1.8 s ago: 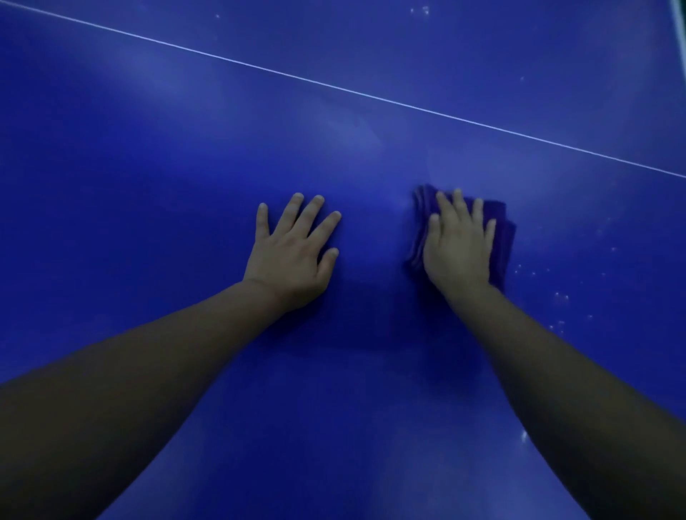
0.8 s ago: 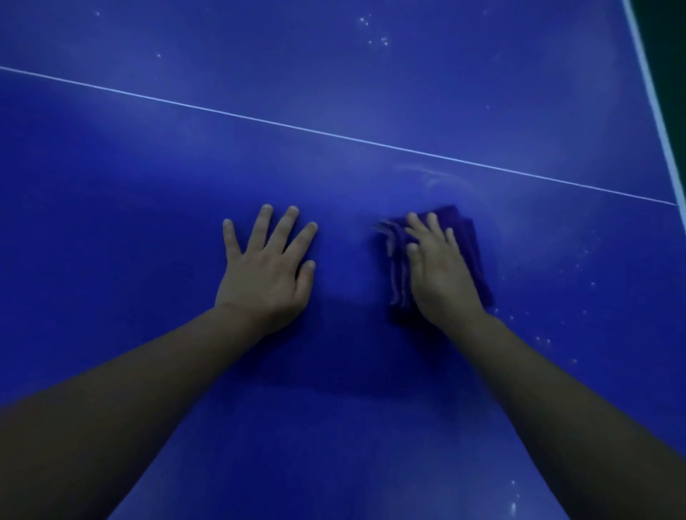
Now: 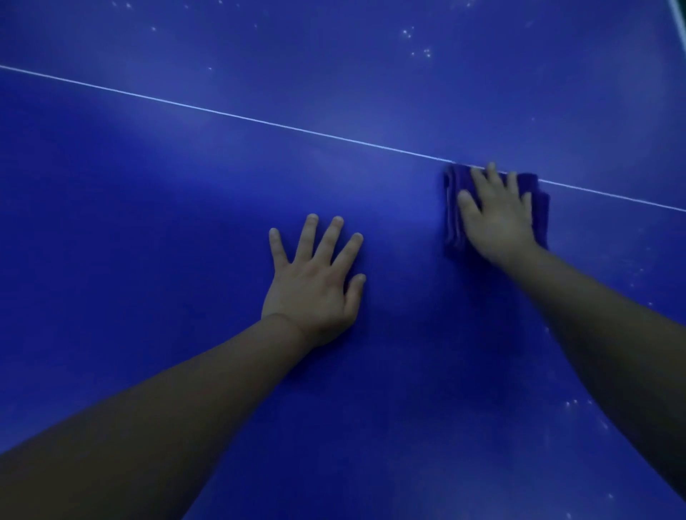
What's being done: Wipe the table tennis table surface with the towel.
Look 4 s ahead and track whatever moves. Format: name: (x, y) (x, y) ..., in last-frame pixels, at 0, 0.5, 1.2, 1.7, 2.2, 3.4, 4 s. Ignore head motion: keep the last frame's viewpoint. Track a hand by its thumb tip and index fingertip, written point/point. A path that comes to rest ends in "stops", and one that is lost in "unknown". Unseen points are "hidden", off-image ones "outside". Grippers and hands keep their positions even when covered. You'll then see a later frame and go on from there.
purple folded towel: (495, 212) (490, 366) (552, 224) (578, 238) (584, 242) (568, 358) (553, 481)
left hand: (360, 272)/(353, 231) (358, 275)/(352, 235) (458, 295)/(443, 256) (497, 314)/(483, 272) (497, 315)/(483, 273) (478, 435)/(450, 376) (474, 502)/(446, 434)
right hand: (463, 192)/(475, 170) (448, 351)/(447, 310) (517, 207)/(529, 182) (547, 219)/(554, 192) (574, 217)/(574, 201) (548, 334)/(545, 306) (511, 472)/(492, 416)

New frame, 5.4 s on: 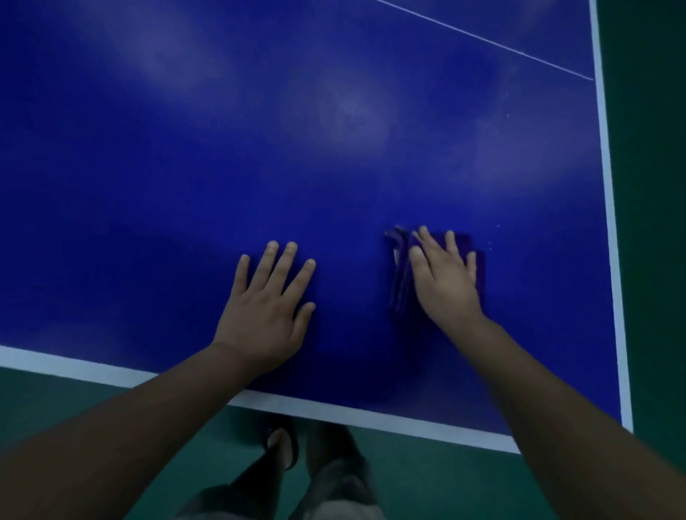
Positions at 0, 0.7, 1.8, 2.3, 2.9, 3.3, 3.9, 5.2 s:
purple folded towel: (437, 274) (366, 373) (458, 327) (480, 284) (473, 222) (493, 225) (497, 164) (520, 95)
left hand: (310, 300)/(306, 260) (306, 337)/(304, 295) (395, 316)/(383, 281) (414, 284)/(397, 253) (424, 242)/(408, 214) (434, 195)/(427, 170) (444, 152)/(435, 134) (457, 101)/(444, 82)
right hand: (414, 249)/(415, 229) (320, 366)/(326, 326) (416, 323)/(415, 290) (442, 284)/(436, 257) (441, 212)/(436, 189) (458, 209)/(456, 191) (468, 149)/(459, 137) (502, 71)/(502, 61)

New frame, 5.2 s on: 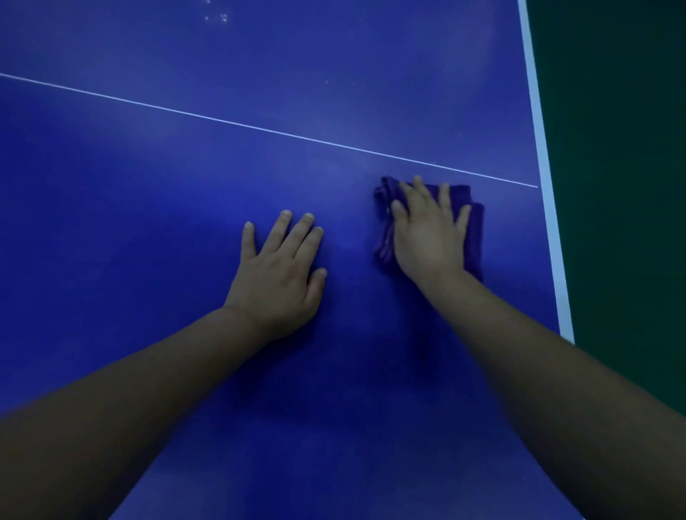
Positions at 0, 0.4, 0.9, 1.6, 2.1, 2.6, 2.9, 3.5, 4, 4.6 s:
purple folded towel: (430, 228) (399, 192) (413, 206) (511, 225) (530, 224) (480, 275) (540, 307) (522, 358) (521, 412) (486, 496)
left hand: (322, 267)/(315, 228) (338, 252)/(329, 215) (342, 249)/(334, 211) (404, 284)/(394, 243) (402, 284)/(392, 245) (403, 324)/(387, 276) (391, 371)/(379, 317) (393, 376)/(375, 319) (382, 462)/(367, 393) outside/(341, 475)
right hand: (398, 202)/(403, 182) (362, 174)/(360, 155) (376, 186)/(378, 164) (485, 200)/(492, 183) (502, 202)/(512, 181) (440, 260)/(438, 227) (502, 287)/(503, 255) (474, 334)/(478, 296) (471, 392)/(472, 346) (434, 479)/(434, 420)

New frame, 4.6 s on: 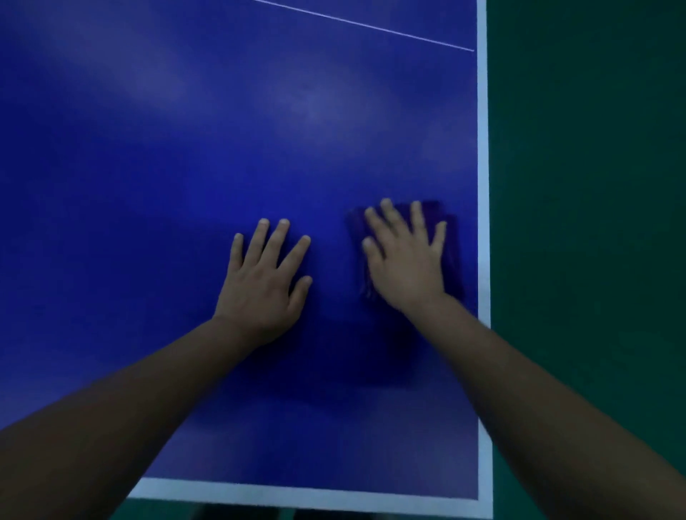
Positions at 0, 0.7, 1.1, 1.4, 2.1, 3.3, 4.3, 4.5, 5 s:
purple folded towel: (406, 253) (393, 378) (342, 366) (396, 395) (328, 420) (477, 400) (472, 254) (464, 165) (467, 116)
left hand: (307, 275)/(301, 238) (284, 329)/(281, 284) (274, 362)/(275, 316) (258, 391)/(264, 339) (257, 421)/(248, 364) (365, 396)/(356, 350) (380, 207)/(375, 179) (385, 190)/(381, 163) (385, 162)/(381, 135)
right hand: (368, 239)/(372, 209) (349, 386)/(345, 344) (297, 351)/(307, 311) (356, 372)/(366, 331) (277, 413)/(285, 367) (435, 397)/(430, 357) (437, 242)/(433, 219) (435, 143)/(443, 122) (443, 95)/(451, 80)

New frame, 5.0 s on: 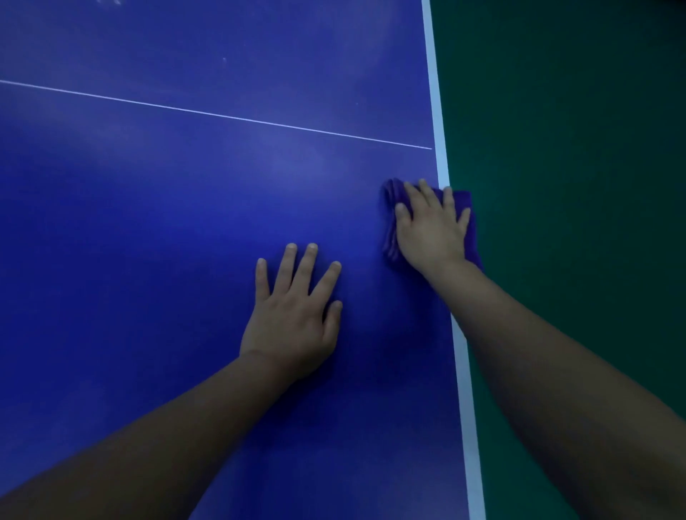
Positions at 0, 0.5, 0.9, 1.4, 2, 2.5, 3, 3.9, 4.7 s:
purple folded towel: (431, 225) (431, 180) (430, 229) (538, 421) outside outside (626, 4) outside outside
left hand: (336, 301)/(332, 261) (336, 303)/(332, 265) (339, 303)/(333, 262) (489, 466)/(458, 414) (616, 424)/(585, 373) (612, 161)/(579, 144) outside outside outside
right hand: (402, 205)/(410, 184) (409, 163)/(420, 146) (399, 229)/(405, 197) (526, 422)/(510, 374) outside/(659, 369) outside/(670, 166) outside outside outside

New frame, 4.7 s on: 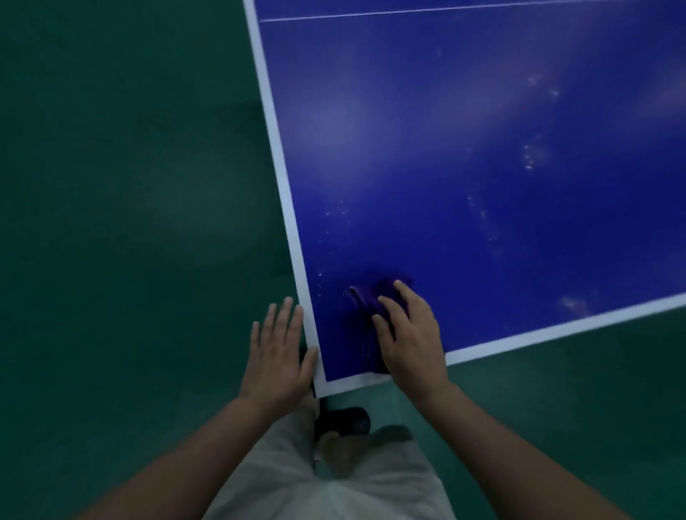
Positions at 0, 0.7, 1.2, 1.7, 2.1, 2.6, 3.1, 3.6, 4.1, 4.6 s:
purple folded towel: (386, 322) (366, 315) (374, 299) (367, 261) (385, 269) (379, 243) (372, 211) (370, 207) (372, 202) (360, 176)
left hand: (314, 346)/(295, 304) (304, 345)/(294, 312) (301, 344)/(292, 309) (305, 332)/(291, 292) (307, 308)/(294, 276) (313, 286)/(292, 257) (315, 262)/(288, 241) (316, 262)/(287, 239) (299, 193)/(272, 183) (308, 192)/(278, 180)
right hand: (378, 318)/(386, 303) (332, 318)/(340, 283) (336, 293)/(349, 263) (335, 253)/(345, 225) (354, 263)/(362, 237) (351, 248)/(348, 223) (348, 218)/(340, 197) (347, 223)/(337, 204) (347, 213)/(337, 192) (333, 184)/(323, 165)

